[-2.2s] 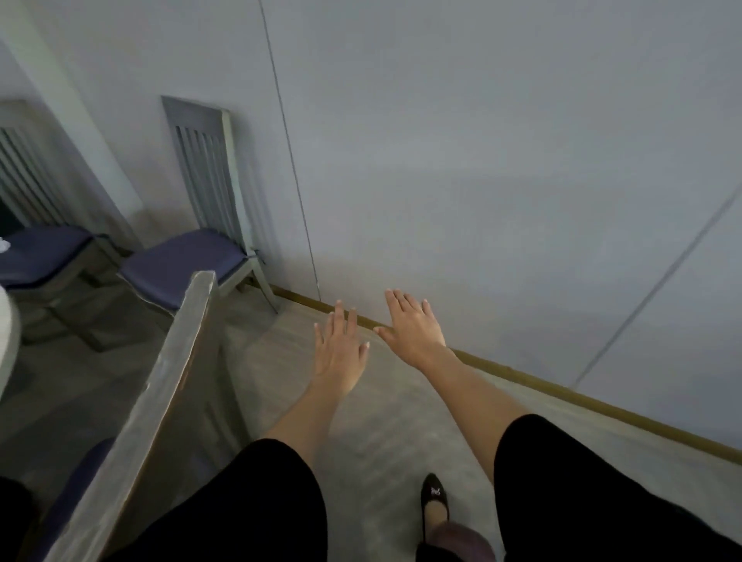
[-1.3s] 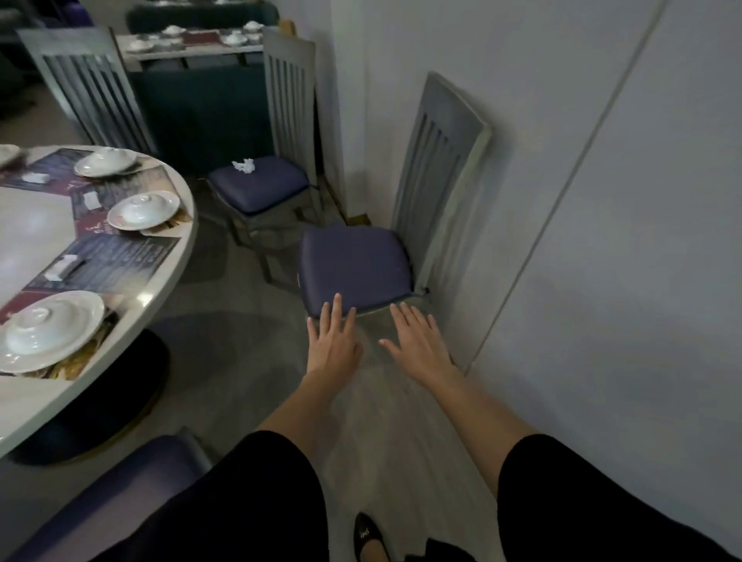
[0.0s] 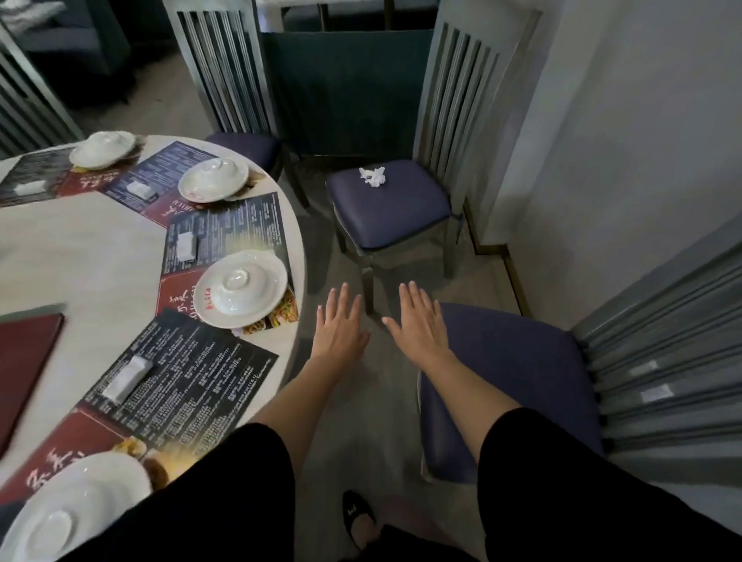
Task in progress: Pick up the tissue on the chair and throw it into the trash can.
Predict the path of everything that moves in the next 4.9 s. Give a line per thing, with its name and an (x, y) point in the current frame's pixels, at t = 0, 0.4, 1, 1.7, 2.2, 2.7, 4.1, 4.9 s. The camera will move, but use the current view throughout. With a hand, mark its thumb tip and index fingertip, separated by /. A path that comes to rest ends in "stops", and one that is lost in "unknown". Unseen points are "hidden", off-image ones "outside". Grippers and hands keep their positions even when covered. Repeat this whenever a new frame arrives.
crumpled white tissue: (372, 176) (372, 176) (372, 176) (372, 176) (371, 181) (355, 175) (347, 295) outside
left hand: (367, 327)/(356, 289) (349, 261)/(339, 231) (362, 177)/(355, 158) (375, 185)/(380, 164) (369, 182)/(372, 184) (358, 180)/(358, 173) (356, 297)/(341, 293) outside
right hand: (385, 315)/(406, 281) (371, 256)/(388, 226) (380, 183)/(389, 165) (378, 208)/(387, 194) (379, 212)/(387, 196) (385, 206)/(388, 193) (360, 277)/(331, 288) (377, 553)/outside

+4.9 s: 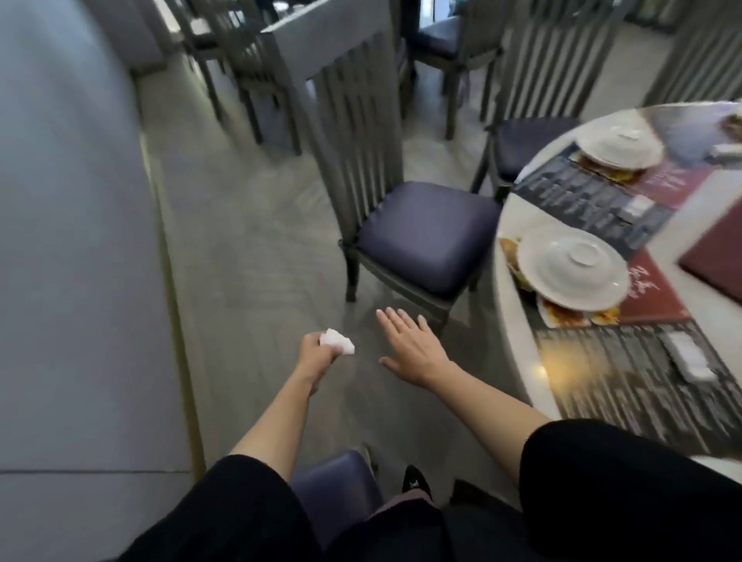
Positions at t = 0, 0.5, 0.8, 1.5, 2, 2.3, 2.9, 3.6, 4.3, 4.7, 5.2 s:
crumpled white tissue: (337, 341) (229, 261) (202, 206) (204, 121) (290, 59) (345, 24) (441, 4) outside outside outside outside
left hand: (347, 355)/(348, 351) (230, 266)/(226, 255) (199, 215)/(200, 205) (197, 125)/(204, 121) (285, 63)/(292, 60) (339, 29)/(345, 29) (436, 8)/(441, 8) outside outside outside outside
right hand: (379, 357)/(381, 306) (269, 259)/(265, 219) (226, 193)/(223, 161) (226, 122)/(241, 100) (299, 72)/(320, 55) (352, 40)/(374, 24) (444, 19)/(464, 13) outside outside outside outside

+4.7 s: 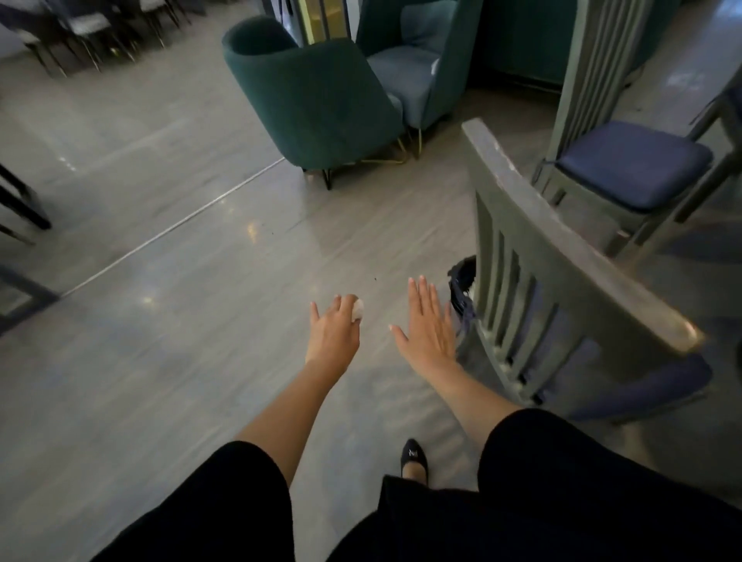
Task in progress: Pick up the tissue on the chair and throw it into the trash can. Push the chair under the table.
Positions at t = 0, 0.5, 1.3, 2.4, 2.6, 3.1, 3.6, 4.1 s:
crumpled white tissue: (357, 309) (361, 180) (477, 160) (476, 279) (475, 282) (480, 284) stops
left hand: (351, 318)/(353, 306) (358, 182)/(361, 175) (470, 155)/(479, 152) (470, 274)/(480, 274) (468, 276)/(479, 277) (470, 255)/(481, 258) (454, 226)/(476, 223) (428, 177)/(456, 132)
right hand: (394, 322)/(417, 278) (390, 191)/(410, 160) (470, 180)/(501, 173) (447, 296)/(458, 296) (445, 289)/(454, 289) (457, 267)/(470, 274) (437, 240)/(448, 249) (427, 211)/(449, 213)

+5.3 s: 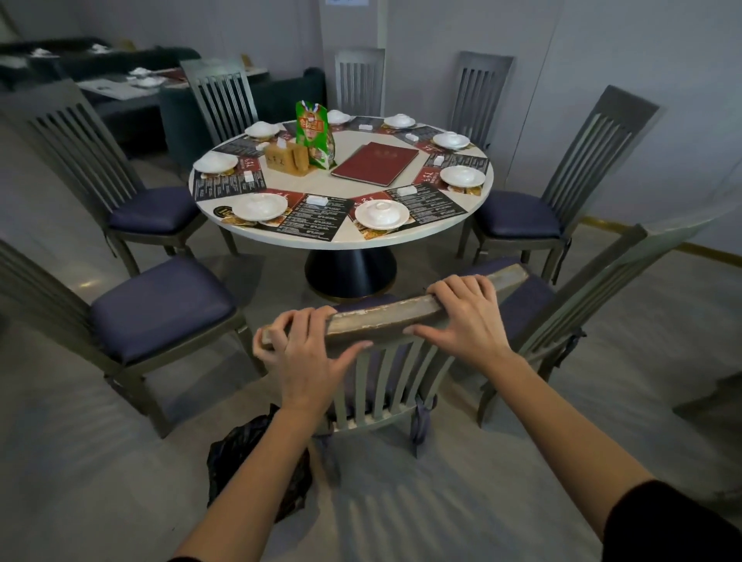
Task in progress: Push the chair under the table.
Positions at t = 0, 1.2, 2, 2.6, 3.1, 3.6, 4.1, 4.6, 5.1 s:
gray slatted chair with purple cushion: (377, 365) (349, 347) (351, 320) (348, 313) (335, 327) stops
gray slatted chair with purple cushion: (551, 313) (551, 313) (551, 313) (551, 313) (551, 313) (551, 313) (560, 311) (567, 297) (559, 283)
left hand: (368, 338)/(326, 317) (299, 289)/(264, 273) (303, 253)/(273, 237) (313, 253)/(285, 226) (466, 280)/(465, 236) (632, 270)/(634, 220) (681, 230)/(662, 215) (679, 232)/(646, 224) (653, 223)/(634, 214)
right hand: (409, 325)/(432, 296) (349, 289)/(378, 268) (350, 254)/(376, 236) (347, 253)/(365, 230) (471, 281)/(475, 237) (648, 269)/(668, 218) (674, 237)/(682, 199) (713, 225)/(697, 198) (681, 214)/(673, 196)

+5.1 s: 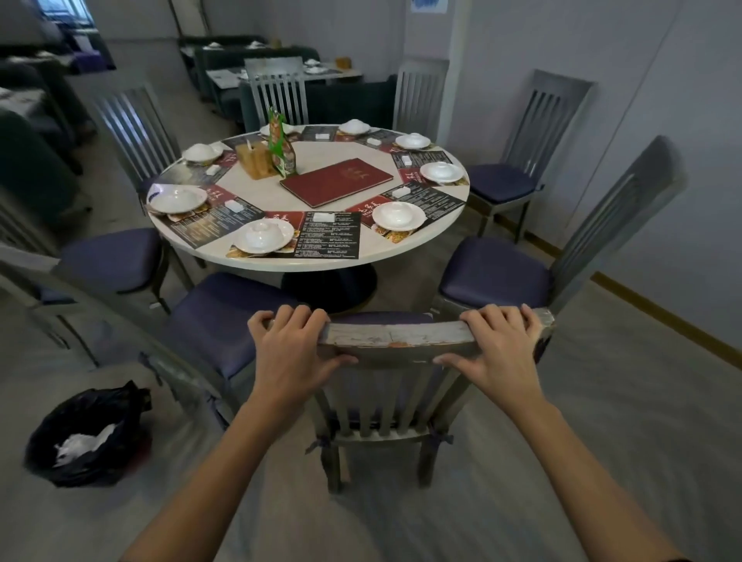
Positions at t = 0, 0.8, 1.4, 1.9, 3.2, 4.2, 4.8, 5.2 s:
gray slatted chair with purple cushion: (383, 382) (385, 341) (385, 336) (377, 339) (499, 266) stops
gray slatted chair with purple cushion: (527, 269) (527, 269) (527, 269) (527, 269) (535, 275) (521, 274) (488, 252) (497, 256)
left hand: (356, 354)/(322, 329) (367, 291)/(335, 273) (408, 270)/(369, 263) (485, 258)/(468, 241) (686, 170)/(675, 156) (664, 173)/(646, 175) (610, 161)/(594, 159) (613, 162)/(603, 157)
right hand: (435, 355)/(465, 324) (429, 291)/(452, 264) (430, 277)/(450, 252) (488, 256)/(485, 222) (673, 177)/(661, 155) (661, 165)/(645, 154) (615, 150)/(601, 142) (617, 148)/(606, 139)

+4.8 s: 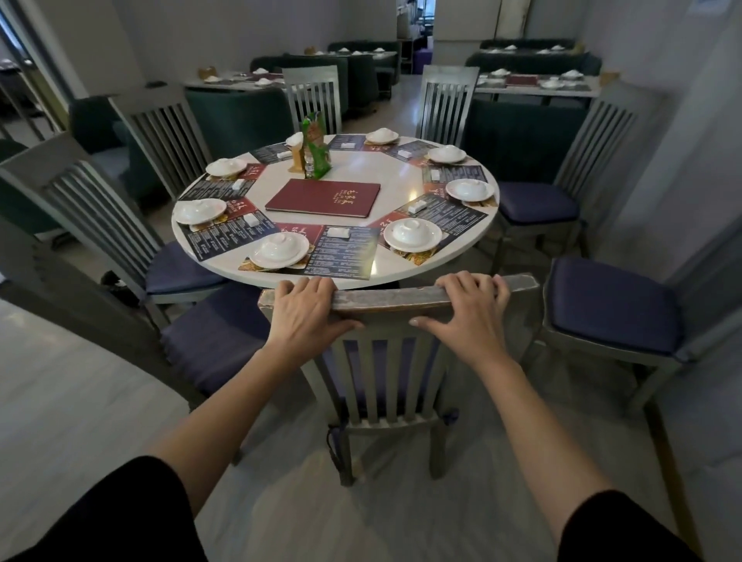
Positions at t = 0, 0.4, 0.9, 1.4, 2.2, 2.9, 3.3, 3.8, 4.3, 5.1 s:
gray slatted chair with purple cushion: (385, 359) (401, 371) (413, 370) (331, 390) stops
gray slatted chair with purple cushion: (643, 307) (643, 307) (643, 307) (643, 307) (667, 285) (665, 301) (648, 298) (608, 300) (594, 315) (545, 325)
left hand: (364, 322)/(328, 298) (390, 332)/(357, 307) (428, 320)/(391, 305) (636, 270)/(612, 246) outside outside outside outside outside/(735, 221) (719, 223)/(684, 232)
right hand: (410, 315)/(438, 291) (438, 318)/(462, 292) (477, 326)/(466, 278) (625, 275)/(614, 237) outside outside outside outside outside (721, 222)/(713, 207)

